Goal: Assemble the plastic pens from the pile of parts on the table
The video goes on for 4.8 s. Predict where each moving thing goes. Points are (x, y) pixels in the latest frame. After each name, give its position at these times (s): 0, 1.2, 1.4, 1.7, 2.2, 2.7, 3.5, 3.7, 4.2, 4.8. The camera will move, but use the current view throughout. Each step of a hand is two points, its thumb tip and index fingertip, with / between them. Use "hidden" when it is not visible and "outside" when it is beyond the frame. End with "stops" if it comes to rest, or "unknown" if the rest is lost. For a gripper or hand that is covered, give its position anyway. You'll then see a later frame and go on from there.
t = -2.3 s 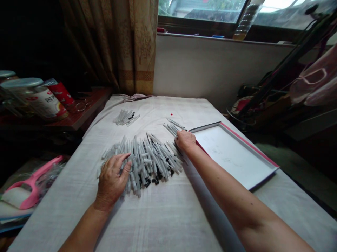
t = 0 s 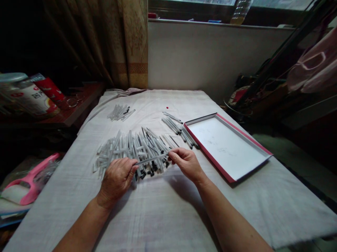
translucent grey pen barrel: (151, 160) (151, 160) (151, 160) (144, 154) (146, 156) (129, 147) (148, 164) (170, 138) (161, 146) hidden
thin black ink refill: hidden hidden hidden hidden hidden (166, 136) (172, 144) hidden hidden hidden
left hand: (137, 167)/(137, 164) (138, 168)/(138, 164) (138, 168)/(137, 164) (130, 164)/(130, 164) (132, 166)/(132, 163) (117, 156)/(117, 152) (130, 168)/(127, 178) (115, 154)/(116, 157) (130, 149)/(129, 143) (118, 156)/(121, 149)
right hand: (167, 153)/(167, 157) (167, 157)/(166, 155) (167, 155)/(166, 155) (169, 150)/(167, 148) (162, 150)/(159, 151) (179, 139)/(178, 139) (164, 151)/(163, 153) (176, 138)/(174, 138) (164, 147)/(161, 145) (181, 129)/(182, 130)

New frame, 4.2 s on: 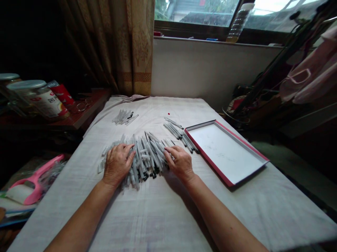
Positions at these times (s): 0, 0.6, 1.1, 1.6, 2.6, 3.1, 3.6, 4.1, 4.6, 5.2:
translucent grey pen barrel: hidden (178, 132) (154, 164) (154, 165) (154, 166) (151, 163) (152, 162) (154, 163) (139, 154) (145, 159)
left hand: (134, 152)/(134, 146) (123, 157)/(126, 151) (142, 167)/(142, 160) (142, 171)/(141, 169) (142, 171)/(141, 169) (139, 169)/(138, 168) (139, 168)/(141, 164) (139, 169)/(142, 164) (129, 162)/(129, 158) (135, 166)/(135, 161)
right hand: (166, 150)/(163, 149) (182, 134)/(183, 136) (168, 159)/(169, 171) (170, 162)/(166, 163) (169, 164)/(166, 164) (180, 153)/(179, 152) (179, 153)/(175, 152) (168, 161)/(166, 163) (189, 145)/(188, 147) (181, 155)/(177, 155)

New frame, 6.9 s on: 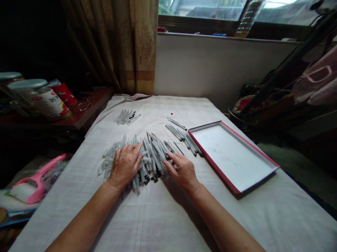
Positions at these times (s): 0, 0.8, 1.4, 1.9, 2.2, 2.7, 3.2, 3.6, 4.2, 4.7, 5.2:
translucent grey pen barrel: hidden (180, 131) (153, 169) (155, 169) (155, 170) (155, 172) (159, 172) (159, 171) (151, 166) (150, 165) (153, 169)
left hand: (142, 154)/(141, 144) (123, 165)/(126, 155) (139, 175)/(141, 171) (139, 178)/(141, 174) (140, 178)/(142, 175) (141, 179)/(143, 176) (143, 182)/(147, 179) (145, 181)/(151, 179) (140, 175)/(141, 171) (139, 176)/(142, 167) (140, 177)/(144, 170)
right hand: (167, 159)/(164, 154) (185, 137)/(184, 137) (168, 160)/(170, 170) (170, 160)/(169, 163) (170, 166)/(169, 162) (170, 167)/(170, 167) (173, 166)/(173, 162) (175, 164)/(175, 160) (179, 153)/(178, 153) (179, 153)/(176, 156) (168, 160)/(168, 173)

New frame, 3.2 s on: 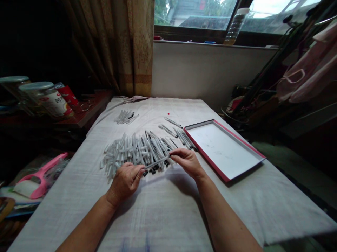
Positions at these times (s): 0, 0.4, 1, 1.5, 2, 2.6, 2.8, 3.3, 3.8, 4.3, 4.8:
translucent grey pen barrel: (156, 162) (156, 162) (149, 158) (148, 158) (151, 160) (135, 151) (141, 152) (148, 164) (177, 140) (177, 147) hidden
left hand: (142, 171)/(146, 170) (144, 170)/(149, 170) (139, 164)/(140, 164) (138, 166)/(141, 160) (139, 168)/(143, 163) (125, 158)/(125, 153) (131, 162)/(132, 157) (139, 170)/(141, 166) (121, 152)/(122, 153) (136, 146)/(136, 141) (125, 156)/(128, 150)
right hand: (169, 157)/(169, 154) (170, 154)/(170, 152) (175, 147)/(174, 148) (175, 147)/(173, 151) (164, 152)/(164, 164) (185, 144)/(180, 150) (180, 147)/(178, 149) (158, 154)/(163, 168) (183, 142)/(181, 143) (182, 145)/(179, 145) (176, 136)/(176, 137)

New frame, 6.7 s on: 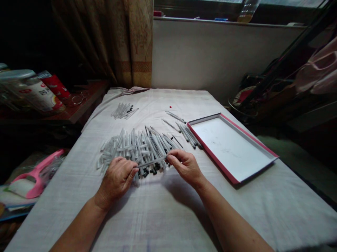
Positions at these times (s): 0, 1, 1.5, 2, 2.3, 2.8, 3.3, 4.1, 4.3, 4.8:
translucent grey pen barrel: (152, 162) (152, 162) (155, 165) (146, 156) (146, 154) (153, 162) (152, 159) (135, 149) (137, 150) (157, 161)
left hand: (137, 169)/(137, 170) (138, 169)/(138, 170) (140, 172)/(144, 171) (132, 161)/(132, 162) (132, 162)/(135, 159) (138, 168)/(143, 163) (134, 166)/(139, 161) (125, 158)/(127, 153) (129, 160)/(130, 154) (141, 170)/(141, 164)
right hand: (167, 157)/(165, 160) (166, 159)/(164, 157) (170, 158)/(168, 158) (179, 145)/(177, 147) (179, 145)/(175, 146) (167, 151)/(168, 166) (171, 150)/(169, 154) (189, 139)/(189, 143) (182, 145)/(180, 148) (172, 149)/(173, 163)

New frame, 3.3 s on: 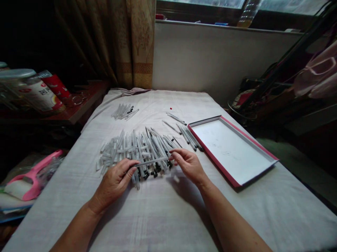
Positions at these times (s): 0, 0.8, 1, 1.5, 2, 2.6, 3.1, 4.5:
translucent grey pen barrel: (152, 162) (135, 151) (138, 152) (157, 163) (186, 134) (180, 145) hidden hidden
translucent grey pen barrel: hidden hidden hidden hidden hidden hidden (172, 128) (157, 164)
left hand: (134, 168)/(139, 164) (125, 160)/(127, 155) (129, 162)/(130, 156) (142, 172)/(141, 166) (126, 161)/(124, 170) (139, 152)/(138, 141) (124, 157)/(125, 148) (145, 171)/(145, 168)
right hand: (172, 152)/(170, 156) (190, 142)/(189, 145) (183, 147)/(181, 150) (173, 152)/(174, 165) (190, 140)/(188, 141) (184, 144)/(182, 143) (180, 132)/(180, 132) (170, 162)/(167, 164)

